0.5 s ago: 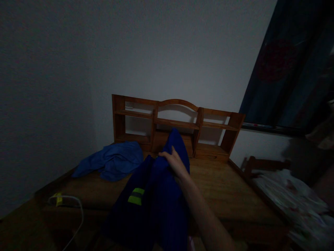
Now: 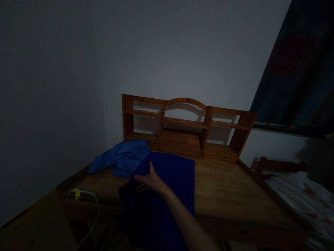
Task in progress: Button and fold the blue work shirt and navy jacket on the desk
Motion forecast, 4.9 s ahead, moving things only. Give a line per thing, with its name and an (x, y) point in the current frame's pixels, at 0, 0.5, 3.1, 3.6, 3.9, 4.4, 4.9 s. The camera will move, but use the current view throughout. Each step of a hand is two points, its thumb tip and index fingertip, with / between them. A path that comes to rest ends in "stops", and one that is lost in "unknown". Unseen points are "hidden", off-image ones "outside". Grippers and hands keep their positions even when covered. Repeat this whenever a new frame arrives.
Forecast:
navy jacket: (164, 195) (161, 203) (272, 189) (280, 199) stops
blue work shirt: (123, 158) (123, 158) (123, 158) (123, 158) (123, 158) (130, 161) (181, 187)
right hand: (137, 179)/(151, 162) (190, 167)/(191, 169) (299, 205)/(291, 191) unknown

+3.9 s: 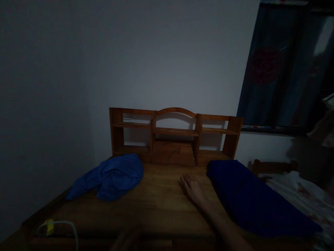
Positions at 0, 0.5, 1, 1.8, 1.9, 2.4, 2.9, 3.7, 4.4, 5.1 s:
blue work shirt: (111, 176) (117, 178) (173, 204) (180, 177) (180, 180) (183, 193) (186, 195) (174, 179) (171, 166) (172, 166)
right hand: (184, 181)/(182, 180) (188, 183)/(184, 186) (196, 186)/(191, 179) (245, 165)/(239, 154) unknown

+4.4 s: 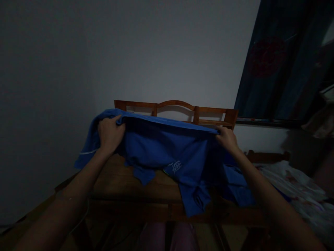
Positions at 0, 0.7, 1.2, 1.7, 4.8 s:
blue work shirt: (168, 150) (170, 150) (170, 160) (171, 176) (148, 183)
left hand: (124, 122)/(122, 117) (127, 122)/(131, 120) unknown
right hand: (216, 135)/(213, 131) (218, 128)/(212, 127) unknown

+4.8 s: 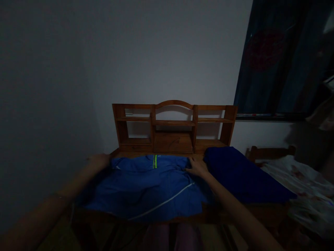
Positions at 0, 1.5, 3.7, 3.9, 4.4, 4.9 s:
blue work shirt: (149, 185) (144, 188) (178, 143) (176, 136) (173, 120) (173, 180)
left hand: (114, 160)/(110, 160) (176, 154)/(177, 154) unknown
right hand: (187, 171)/(189, 158) (185, 161)/(182, 149) (226, 60)/(213, 63) unknown

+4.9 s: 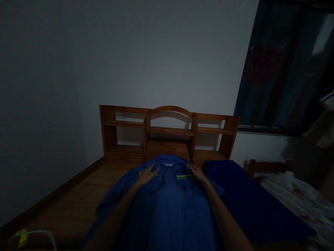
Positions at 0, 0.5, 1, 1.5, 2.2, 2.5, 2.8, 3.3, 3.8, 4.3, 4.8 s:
left hand: (158, 169)/(156, 164) (157, 176)/(158, 171) (158, 179)/(158, 171) (157, 179)/(159, 173) (156, 174)/(158, 173) (158, 173)/(157, 172) (166, 168)/(165, 169) (163, 173)/(165, 172) (165, 171)/(167, 171) (168, 172)/(167, 172) (165, 173)/(164, 172)
right hand: (188, 163)/(188, 164) (184, 173)/(183, 174) (181, 182)/(177, 174) (175, 189)/(173, 181) (178, 176)/(176, 174) (178, 169)/(176, 166) (170, 168)/(168, 167) (168, 173)/(166, 172) (169, 171)/(169, 171) (169, 174)/(169, 173) (168, 175)/(168, 174)

